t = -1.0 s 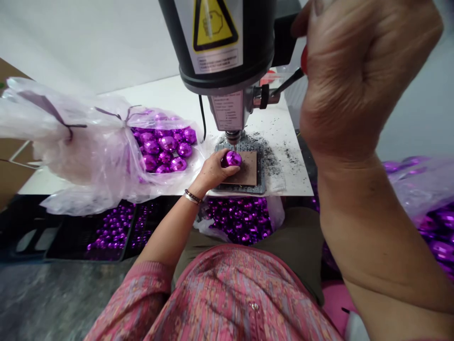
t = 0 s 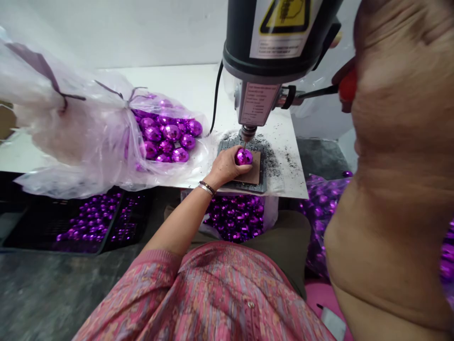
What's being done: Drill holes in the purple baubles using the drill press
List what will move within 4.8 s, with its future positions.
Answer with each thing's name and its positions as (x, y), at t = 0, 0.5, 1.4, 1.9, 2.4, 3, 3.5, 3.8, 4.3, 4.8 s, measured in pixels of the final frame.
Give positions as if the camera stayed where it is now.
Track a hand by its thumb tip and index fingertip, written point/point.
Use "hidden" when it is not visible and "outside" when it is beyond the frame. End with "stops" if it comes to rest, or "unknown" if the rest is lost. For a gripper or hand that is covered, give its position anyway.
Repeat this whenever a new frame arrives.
purple faceted bauble: (244, 157) (244, 157) (244, 158) (239, 216) hidden hidden hidden hidden hidden hidden
purple faceted bauble: hidden hidden hidden hidden (188, 142) (203, 156) (232, 157) (234, 156) (240, 160) (242, 158)
drill press lever with red knob: (321, 99) (307, 114) hidden hidden (330, 91) (325, 93) stops
left hand: (249, 166)/(245, 153) (249, 167)/(244, 152) (249, 167)/(244, 151) (235, 184)/(232, 162) (190, 149)/(185, 134) (198, 155)/(206, 158) (237, 162)/(230, 146) (239, 164)/(235, 148) (240, 168)/(240, 146) (248, 167)/(241, 148)

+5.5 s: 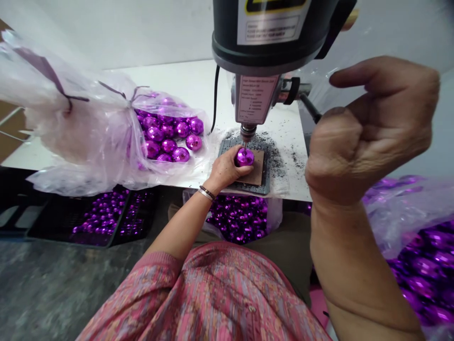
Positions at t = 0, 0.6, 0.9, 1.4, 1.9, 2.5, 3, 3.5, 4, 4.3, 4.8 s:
purple faceted bauble: (194, 142) (194, 142) (194, 142) (194, 142) (196, 139) (221, 166) (229, 163) (233, 155) (237, 154) (241, 157) (244, 156)
drill press lever with red knob: (314, 112) (305, 121) (322, 104) (348, 57) (348, 59) (338, 67) (339, 73) (336, 74) (335, 76) (336, 79) (328, 88)
left hand: (250, 167)/(246, 152) (250, 167)/(246, 151) (250, 168)/(245, 151) (237, 202)/(234, 172) (200, 147)/(194, 133) (229, 178)/(224, 154) (230, 176)/(232, 151) (236, 154)/(238, 152) (242, 158)/(240, 147) (245, 166)/(244, 150) (248, 166)/(245, 153)
right hand: (337, 121)/(323, 82) (311, 142)/(300, 119) (381, 79)/(339, 60) outside outside/(358, 6) outside outside/(339, 15) outside/(334, 30) outside/(326, 37) outside/(327, 53) (379, 42)/(325, 28)

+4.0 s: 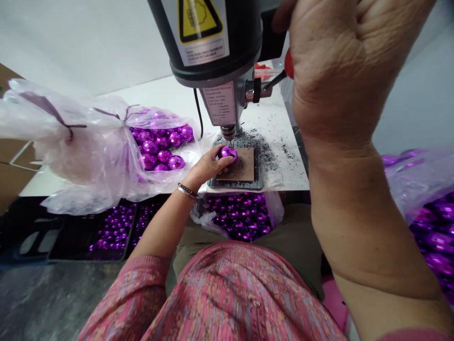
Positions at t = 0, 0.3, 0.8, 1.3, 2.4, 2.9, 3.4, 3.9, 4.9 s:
purple faceted bauble: (176, 163) (176, 163) (176, 163) (176, 163) (176, 163) (176, 163) (179, 163) (209, 157) (236, 156)
drill press lever with red knob: (281, 76) (280, 78) (277, 87) (270, 101) (273, 104) (282, 90) (290, 77) (282, 80) (280, 84)
left hand: (233, 158)/(231, 148) (237, 165)/(235, 150) (241, 164)/(236, 153) (242, 164)/(236, 154) (244, 165)/(237, 156) (237, 213)/(231, 180) (184, 167)/(181, 160) (210, 152)/(209, 150) (240, 165)/(235, 150)
right hand: outside/(266, 45) outside/(267, 59) (299, 46)/(262, 39) (293, 96)/(264, 72) (307, 92)/(275, 79) unknown

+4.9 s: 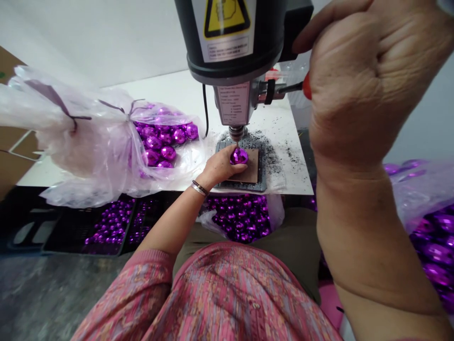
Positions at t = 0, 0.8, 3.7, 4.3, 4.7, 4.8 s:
purple faceted bauble: (168, 152) (168, 152) (200, 155) (231, 156) (235, 157) (238, 158)
drill press lever with red knob: (297, 87) (284, 109) (304, 82) (298, 83) stops
left hand: (244, 166)/(239, 151) (245, 166)/(240, 152) (198, 151)/(204, 146) (236, 159)/(233, 148) (240, 166)/(236, 146) (240, 168)/(238, 148)
right hand: (345, 30)/(287, 46) (300, 121)/(279, 93) (337, 18)/(296, 20) unknown

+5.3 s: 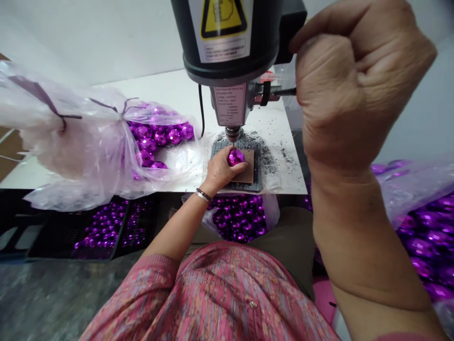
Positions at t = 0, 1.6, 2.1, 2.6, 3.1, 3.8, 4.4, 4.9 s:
purple faceted bauble: (236, 158) (233, 184) hidden hidden hidden hidden hidden hidden
purple faceted bauble: (159, 167) (159, 167) (164, 163) (168, 158) (213, 162) (230, 154) (236, 158) (236, 158)
drill press lever with red knob: (291, 92) (301, 76) (296, 82) (292, 88) (291, 86) (291, 87) (291, 90) (287, 97)
left hand: (244, 163)/(237, 150) (244, 195)/(234, 172) (163, 164)/(165, 161) (175, 162)/(169, 150) (217, 162)/(210, 152) (236, 159)/(230, 148) (243, 166)/(236, 147) (244, 164)/(236, 151)
right hand: (322, 43)/(282, 49) outside/(285, 6) unknown

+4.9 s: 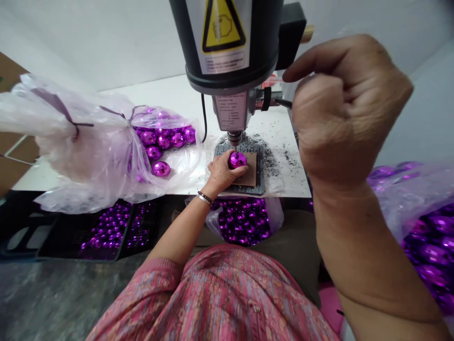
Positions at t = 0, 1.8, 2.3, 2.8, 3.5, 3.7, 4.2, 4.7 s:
purple faceted bauble: (161, 170) (161, 170) (170, 165) (217, 160) (233, 160) (237, 160) stops
drill press lever with red knob: (287, 103) hidden (295, 92) (291, 94) (290, 96) (291, 97) (282, 110) (281, 120)
left hand: (246, 167)/(238, 153) (218, 184)/(211, 166) (178, 171)/(170, 159) (220, 159)/(218, 154) (236, 168)/(233, 150) (240, 170)/(239, 153) (244, 170)/(241, 155) (244, 170)/(241, 158)

